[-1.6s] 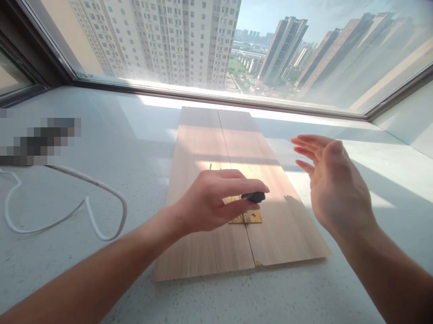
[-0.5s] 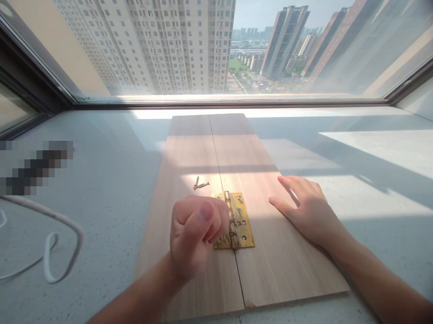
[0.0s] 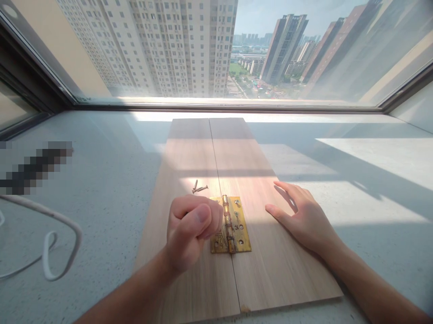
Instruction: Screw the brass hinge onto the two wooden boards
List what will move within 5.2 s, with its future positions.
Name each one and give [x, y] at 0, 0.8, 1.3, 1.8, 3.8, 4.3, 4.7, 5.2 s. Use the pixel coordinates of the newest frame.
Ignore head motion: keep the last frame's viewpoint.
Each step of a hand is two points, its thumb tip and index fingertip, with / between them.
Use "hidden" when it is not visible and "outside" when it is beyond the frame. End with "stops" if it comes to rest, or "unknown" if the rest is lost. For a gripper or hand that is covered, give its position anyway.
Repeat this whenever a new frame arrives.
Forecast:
left hand: [209, 208]/[199, 237] [201, 193]/[192, 224] [208, 197]/[194, 228] [211, 199]/[194, 229] [205, 199]/[194, 231] [201, 187]/[191, 220] [214, 196]/[214, 209] [209, 232]/[202, 251]
right hand: [270, 202]/[274, 183] [256, 243]/[246, 214] [273, 219]/[277, 186] [277, 236]/[279, 197] [274, 252]/[267, 244] [268, 196]/[275, 179] stops

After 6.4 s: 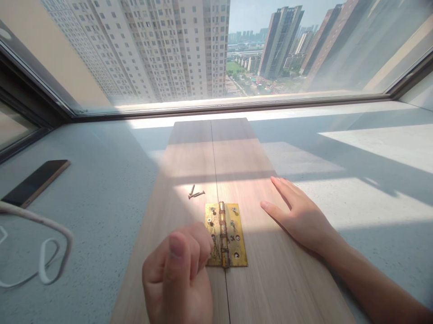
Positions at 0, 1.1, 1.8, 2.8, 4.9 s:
black-handled screwdriver: hidden hidden [200, 236] [202, 250] hidden
left hand: [170, 229]/[185, 279] [201, 225]/[197, 256] [193, 202]/[199, 244] [182, 213]/[197, 256] [206, 267]/[193, 298]

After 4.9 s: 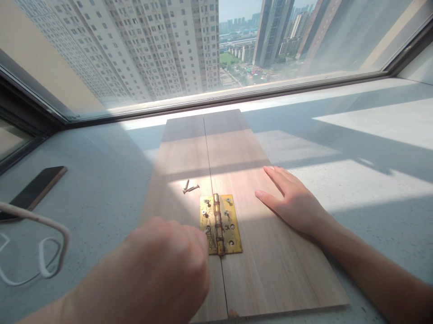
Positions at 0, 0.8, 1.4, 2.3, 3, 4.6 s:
black-handled screwdriver: hidden hidden hidden [206, 230] [203, 230] [195, 230]
left hand: [197, 254]/[187, 283] [189, 240]/[194, 228] [136, 200]/[150, 191] [144, 204]/[152, 199] [146, 206]/[152, 200] [157, 205]/[159, 193]
right hand: [261, 190]/[267, 170] [228, 252]/[219, 264] [220, 258]/[204, 281] [229, 241]/[223, 253] [229, 252]/[227, 265] [210, 229]/[206, 244]

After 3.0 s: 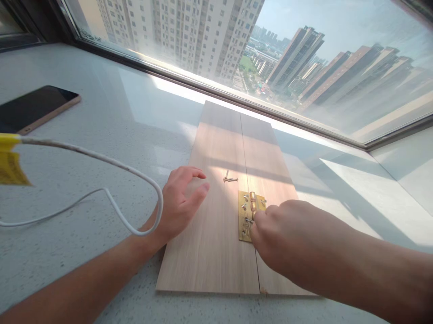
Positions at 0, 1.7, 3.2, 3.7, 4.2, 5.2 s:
left hand: [205, 184]/[206, 180] [207, 186]/[208, 174] [178, 153]/[175, 144] unknown
right hand: [285, 247]/[283, 256] [271, 224]/[277, 237] [277, 231]/[274, 240] [279, 230]/[278, 237] [272, 242]/[271, 250] [261, 251]/[265, 266]

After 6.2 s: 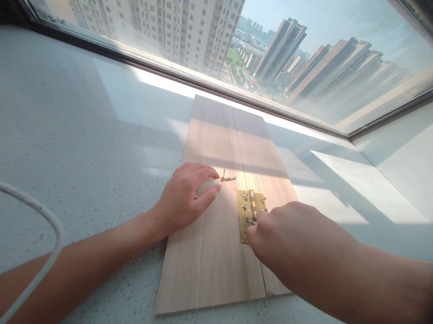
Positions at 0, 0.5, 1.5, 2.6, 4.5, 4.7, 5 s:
black-handled screwdriver: [253, 222] hidden hidden [253, 222] [258, 225] stops
right hand: [276, 249]/[277, 257] [273, 253]/[277, 267] [278, 250]/[282, 266] [275, 232]/[270, 238] [271, 223]/[263, 235] [277, 227]/[270, 232] [301, 245]/[292, 258]

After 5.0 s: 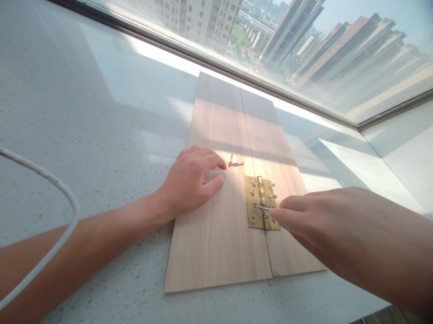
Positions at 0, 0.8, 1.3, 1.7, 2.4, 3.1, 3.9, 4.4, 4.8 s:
black-handled screwdriver: [269, 210] [271, 209] [281, 210] [308, 185] [306, 177] [309, 180] [305, 181] [397, 191] [387, 202]
small metal screw: [237, 164] [237, 164] [237, 164] [237, 164] [281, 185] hidden hidden hidden [278, 209]
left hand: [220, 173]/[225, 172] [219, 174]/[224, 173] [220, 172]/[224, 168] [226, 170]/[223, 163] [282, 187]/[277, 192] [291, 209]/[287, 214] [291, 209]/[290, 214] [288, 212]/[290, 215] [287, 212]/[291, 213]
right hand: [313, 231]/[304, 243] [312, 226]/[301, 238] [285, 212]/[302, 224] [312, 186]/[307, 194] [306, 177]/[298, 184] [306, 176]/[297, 185] [310, 175]/[294, 175] [395, 177]/[417, 173] [408, 185]/[393, 214]

